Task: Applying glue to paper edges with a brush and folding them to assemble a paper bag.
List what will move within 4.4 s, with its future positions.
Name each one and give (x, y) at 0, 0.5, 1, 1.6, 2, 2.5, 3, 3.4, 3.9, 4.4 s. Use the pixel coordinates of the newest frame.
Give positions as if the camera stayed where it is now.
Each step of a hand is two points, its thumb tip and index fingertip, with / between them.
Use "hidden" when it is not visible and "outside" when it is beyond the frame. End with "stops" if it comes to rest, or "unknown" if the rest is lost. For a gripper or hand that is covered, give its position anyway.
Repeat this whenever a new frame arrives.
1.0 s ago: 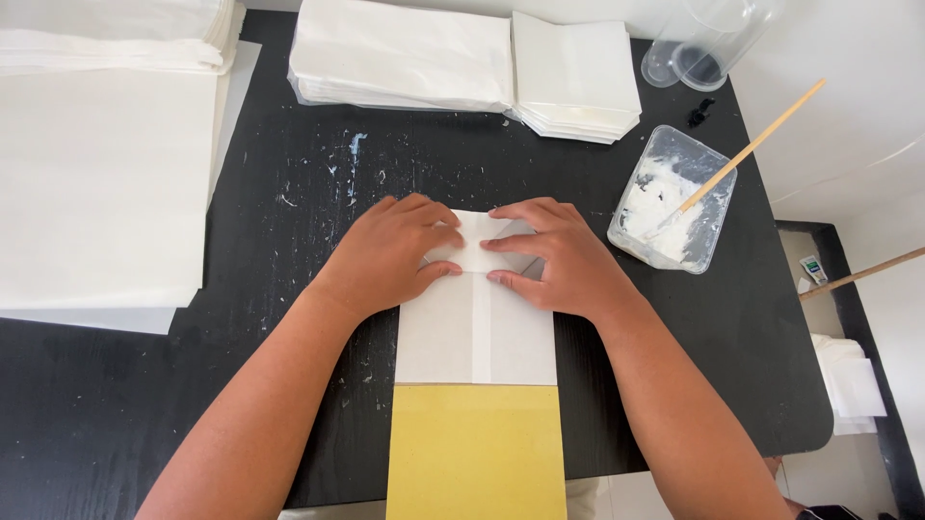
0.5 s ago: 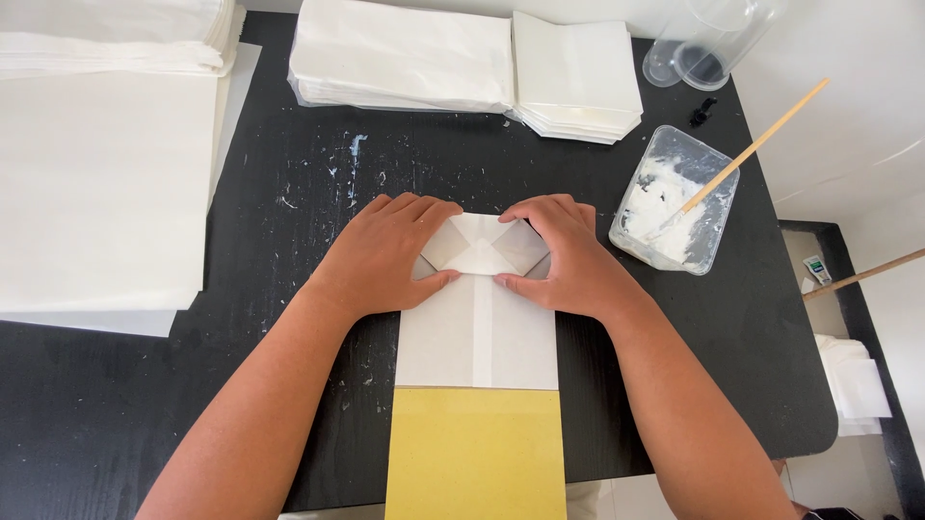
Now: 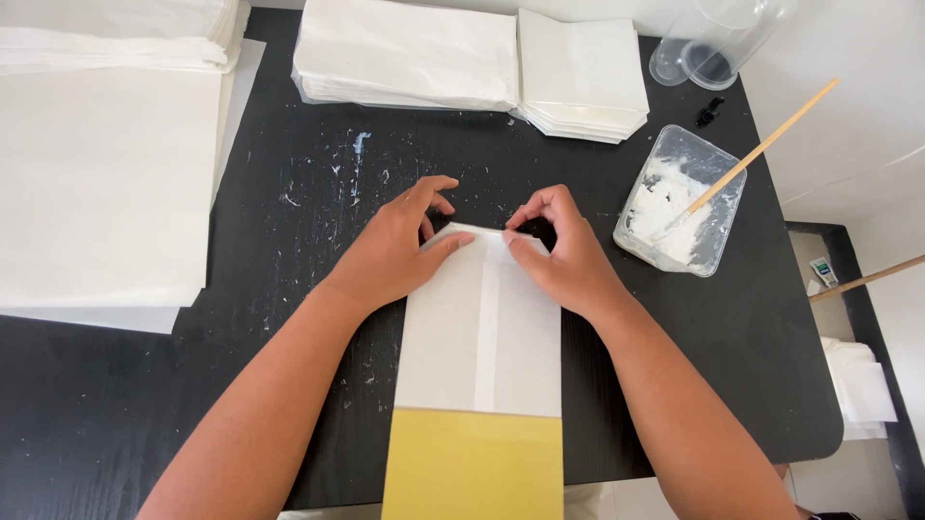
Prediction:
white paper bag: (481, 321) (493, 271) (534, 277) (585, 142) (544, 139) (580, 142) (735, 81) (639, 57) (609, 44) (574, 57)
yellow cardboard template: (476, 423) (473, 381) (497, 391) (431, 138) (393, 124) (342, 114) (226, 76) (292, 184) (302, 183) (300, 196)
left hand: (461, 241)/(453, 185) (475, 203)/(454, 159) (472, 199)/(491, 155) (419, 231)/(421, 189) (361, 234)/(361, 213) (291, 212)/(283, 185) (234, 211)/(246, 185) (324, 243)/(332, 251) (337, 241)/(349, 249) (342, 236)/(349, 288)
right hand: (511, 243)/(525, 217) (539, 208)/(564, 167) (602, 200)/(621, 155) (706, 157)/(712, 165) (665, 166)/(646, 193) (715, 160)/(687, 203) (816, 154)/(827, 135) (693, 158)/(699, 110) (614, 72)/(642, 69) (573, 79)/(618, 56)

